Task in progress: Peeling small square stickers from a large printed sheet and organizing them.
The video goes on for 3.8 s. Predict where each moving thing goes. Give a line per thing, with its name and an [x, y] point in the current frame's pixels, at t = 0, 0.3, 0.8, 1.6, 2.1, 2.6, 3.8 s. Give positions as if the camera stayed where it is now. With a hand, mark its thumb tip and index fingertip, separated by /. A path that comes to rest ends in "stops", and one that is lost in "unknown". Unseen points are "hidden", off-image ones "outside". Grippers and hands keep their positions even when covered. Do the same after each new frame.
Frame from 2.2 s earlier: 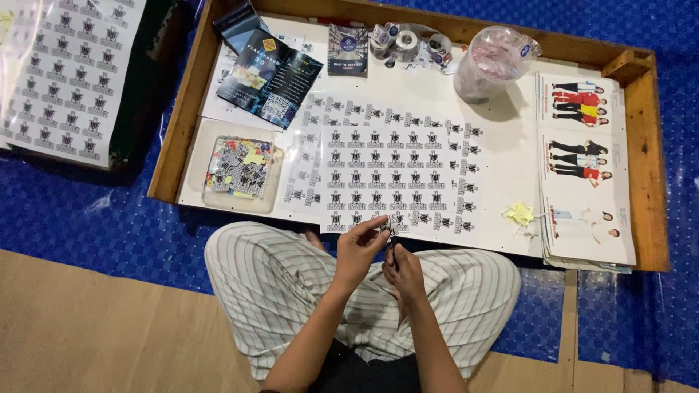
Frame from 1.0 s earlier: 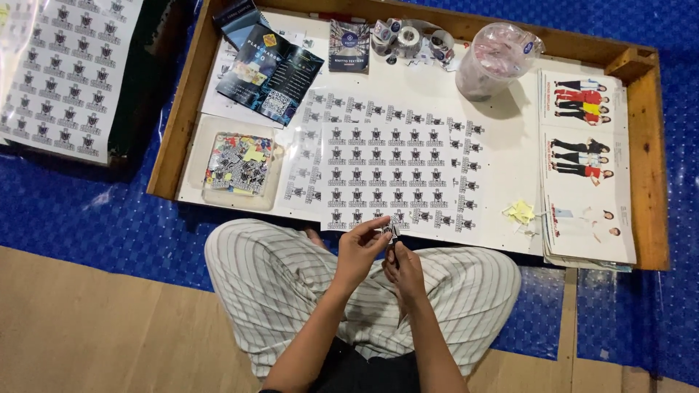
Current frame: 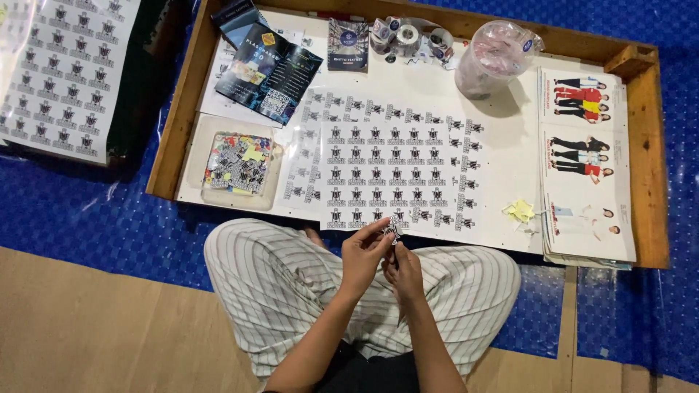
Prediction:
left hand: [393, 236]/[386, 218] [392, 235]/[386, 219] [388, 232]/[388, 220] [389, 234]/[387, 227] [391, 234]/[388, 231] [393, 234]/[390, 233] [394, 216]/[392, 215]
right hand: [404, 242]/[393, 262] [404, 242]/[394, 262] [404, 243]/[392, 264] [403, 245]/[393, 265] [401, 245]/[394, 265] [404, 244]/[395, 264] [403, 222]/[393, 240]

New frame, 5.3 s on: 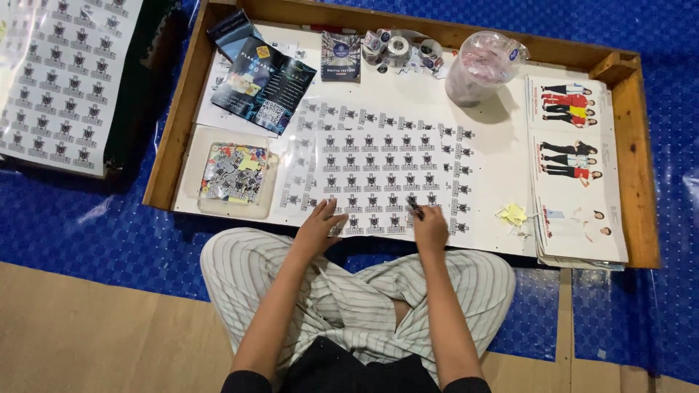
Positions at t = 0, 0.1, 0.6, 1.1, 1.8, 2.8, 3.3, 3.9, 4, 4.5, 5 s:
small black snips: [416, 207] [436, 207] [506, 214] [396, 239] [398, 240] [400, 241] [401, 240] [400, 238] [400, 240] [390, 252] [388, 256]
partly cut printed sticker sheet: [380, 180] [380, 180] [380, 180] [384, 177] [387, 177] [389, 183] [390, 185] [391, 185] [391, 184] [371, 158] [361, 158]
left hand: [338, 241]/[345, 217] [337, 240]/[344, 217] [338, 239]/[344, 217] [347, 227]/[351, 225] [351, 233]/[356, 233] [352, 235]/[361, 239] [353, 235]/[360, 242] [354, 237]/[361, 241] [354, 237]/[361, 240] [351, 226]/[351, 202] [352, 216]/[336, 191]
right hand: [414, 212]/[418, 212] [437, 211]/[439, 213] [503, 215]/[504, 219] [399, 240]/[391, 255] [402, 233]/[391, 247] [405, 232]/[393, 246] [405, 231]/[395, 246] [405, 232]/[395, 247] [405, 232]/[395, 247] [391, 240]/[383, 258] [389, 244]/[380, 263]

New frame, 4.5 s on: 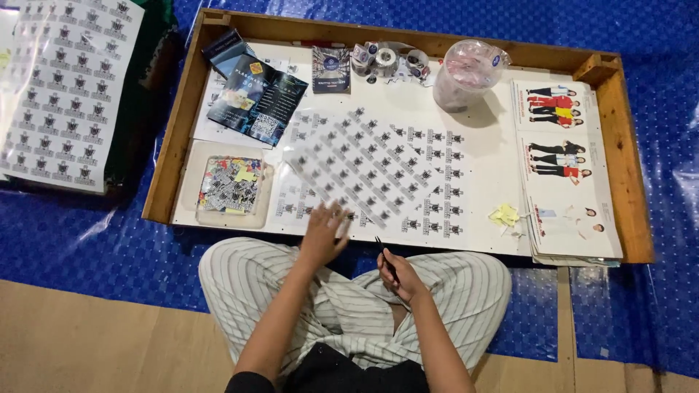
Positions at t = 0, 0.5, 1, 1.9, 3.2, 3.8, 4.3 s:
small black snips: [387, 259] [385, 263] [374, 250] [375, 251] [370, 249] [363, 242] [365, 242]
partly cut printed sticker sheet: [362, 167] [352, 166] [385, 202] [378, 193] [382, 202] [385, 200] [388, 201]
left hand: [346, 235]/[346, 211] [347, 225]/[331, 201] [349, 250]/[345, 233] [344, 227]/[344, 231] [343, 226]/[338, 206] [346, 227]/[338, 211] [349, 230]/[344, 212]
right hand: [387, 247]/[379, 265] [385, 251]/[376, 270] [366, 255]/[373, 256] [368, 257]/[371, 243] [373, 240]/[360, 256] [367, 231]/[355, 248] [370, 232]/[356, 245]

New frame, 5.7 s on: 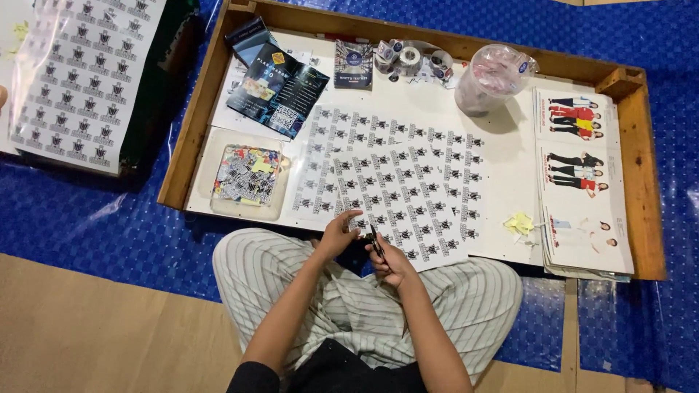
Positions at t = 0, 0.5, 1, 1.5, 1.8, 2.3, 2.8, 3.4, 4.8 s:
small black snips: [377, 243] [376, 240] [375, 240] [377, 238] [377, 238] [377, 237] [377, 235] [376, 236] [388, 212]
small square logo sticker: [359, 224] [360, 224] [361, 224] [361, 224] [362, 225] [363, 228] [362, 228] [362, 229] [341, 220]
left hand: [359, 233]/[364, 214] [360, 233]/[364, 213] [361, 232]/[363, 211] [361, 235]/[364, 214] [362, 234]/[364, 214] [363, 237]/[367, 217] [363, 239]/[367, 219] [359, 239]/[364, 220] [353, 220]/[350, 215]
right hand: [380, 231]/[367, 248] [379, 232]/[368, 256] [382, 233]/[371, 255] [380, 229]/[373, 250] [380, 229]/[373, 250] [378, 226]/[375, 247] [378, 225]/[375, 246] [378, 227]/[377, 247] [388, 215]/[383, 226]

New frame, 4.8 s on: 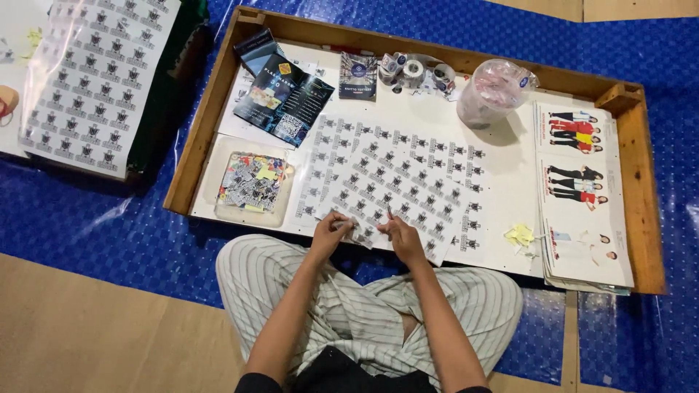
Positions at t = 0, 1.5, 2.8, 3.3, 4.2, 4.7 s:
small black snips: [390, 217] [400, 231] [402, 241] [402, 238] [407, 239] [391, 259]
small square logo sticker: [343, 225] [383, 250] [386, 250] [384, 252] [382, 235] [378, 233]
left hand: [355, 225]/[352, 219] [375, 245]/[370, 245] [383, 237]/[386, 239] [375, 235]/[384, 234] [380, 243]/[372, 230] [375, 235]/[365, 234]
right hand: [389, 220]/[385, 231] [398, 233]/[390, 246] [389, 245]/[389, 246] [388, 243]/[390, 244] [400, 239]/[393, 246] [402, 251]/[385, 268]

